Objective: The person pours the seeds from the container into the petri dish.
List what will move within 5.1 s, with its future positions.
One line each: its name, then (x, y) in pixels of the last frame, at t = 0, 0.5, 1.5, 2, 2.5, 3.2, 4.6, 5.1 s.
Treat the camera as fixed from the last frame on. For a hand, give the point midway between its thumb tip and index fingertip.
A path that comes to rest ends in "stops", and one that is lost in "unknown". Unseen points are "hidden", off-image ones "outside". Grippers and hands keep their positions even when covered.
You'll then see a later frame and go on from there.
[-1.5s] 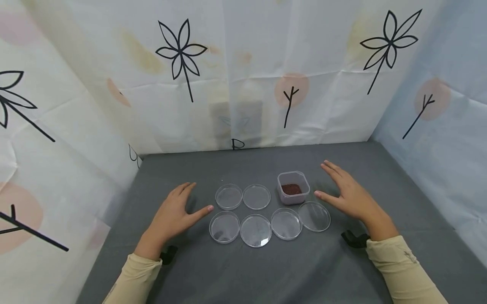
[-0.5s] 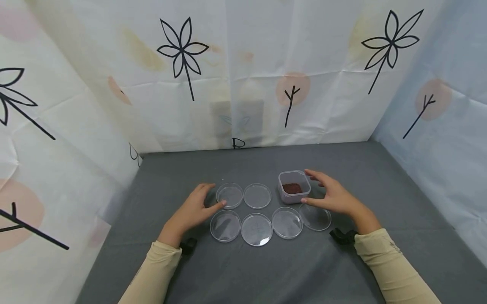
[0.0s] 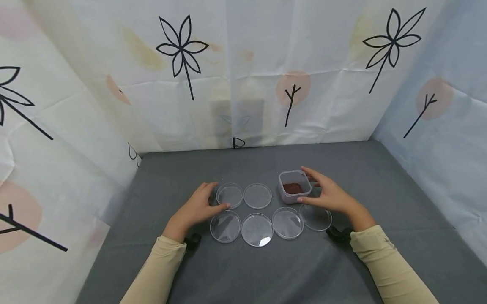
clear square plastic seed container: (294, 186) (294, 186) (294, 187) (294, 186) (294, 185) (293, 177) (256, 172) (246, 177)
right hand: (300, 184) (298, 182) (297, 182) (297, 183) (298, 184) (296, 177) (256, 172) (247, 178)

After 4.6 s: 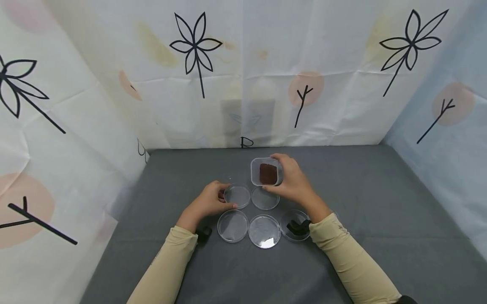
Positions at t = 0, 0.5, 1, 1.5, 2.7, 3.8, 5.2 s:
clear square plastic seed container: (266, 172) (255, 177) (250, 180) (248, 180) (245, 183) hidden (245, 184)
right hand: (266, 172) (256, 178) (250, 181) (247, 182) (241, 186) unknown

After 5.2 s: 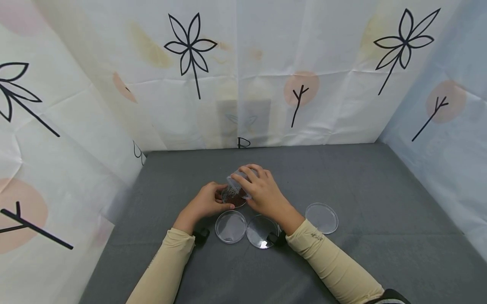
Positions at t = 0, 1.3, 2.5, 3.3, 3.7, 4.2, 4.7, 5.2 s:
clear square plastic seed container: (242, 184) (243, 183) (300, 177) (301, 180) stops
right hand: (237, 188) (240, 185) (304, 175) (305, 178) (298, 172) (267, 186) (262, 196) (263, 198)

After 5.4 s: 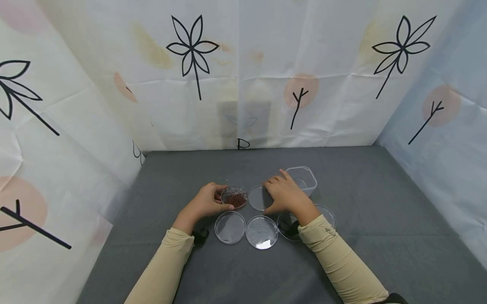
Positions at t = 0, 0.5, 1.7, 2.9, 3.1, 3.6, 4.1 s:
small clear petri dish lid: (262, 198) (262, 198) (258, 191) (245, 194) (241, 196) (235, 197) (234, 197)
right hand: (263, 199) (265, 200) (256, 190) (243, 198) (240, 201) (234, 201) (232, 202)

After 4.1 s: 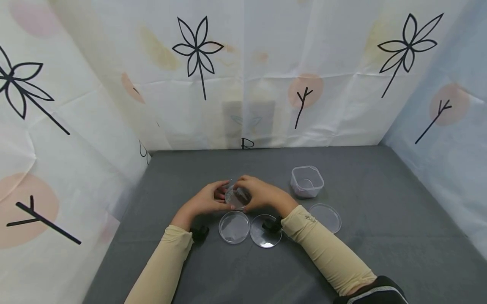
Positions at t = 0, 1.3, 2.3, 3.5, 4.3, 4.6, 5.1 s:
clear square plastic seed container: (307, 181) (307, 181) (307, 182) (263, 194) (249, 206) (247, 208) (245, 209)
left hand: (230, 193) (231, 226) stops
right hand: (236, 201) (309, 177) (313, 178) (266, 194) (246, 207) (243, 210) (241, 210)

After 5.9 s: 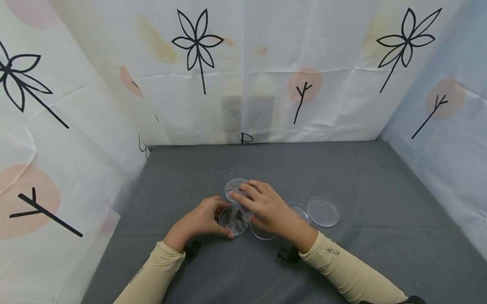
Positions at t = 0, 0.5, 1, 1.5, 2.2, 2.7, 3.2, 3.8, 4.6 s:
clear square plastic seed container: (243, 203) (244, 203) (247, 202) (264, 185) (285, 180) stops
right hand: (240, 204) (240, 204) (242, 203) (265, 185) (287, 177) (290, 177) (283, 178) (265, 214) (269, 227)

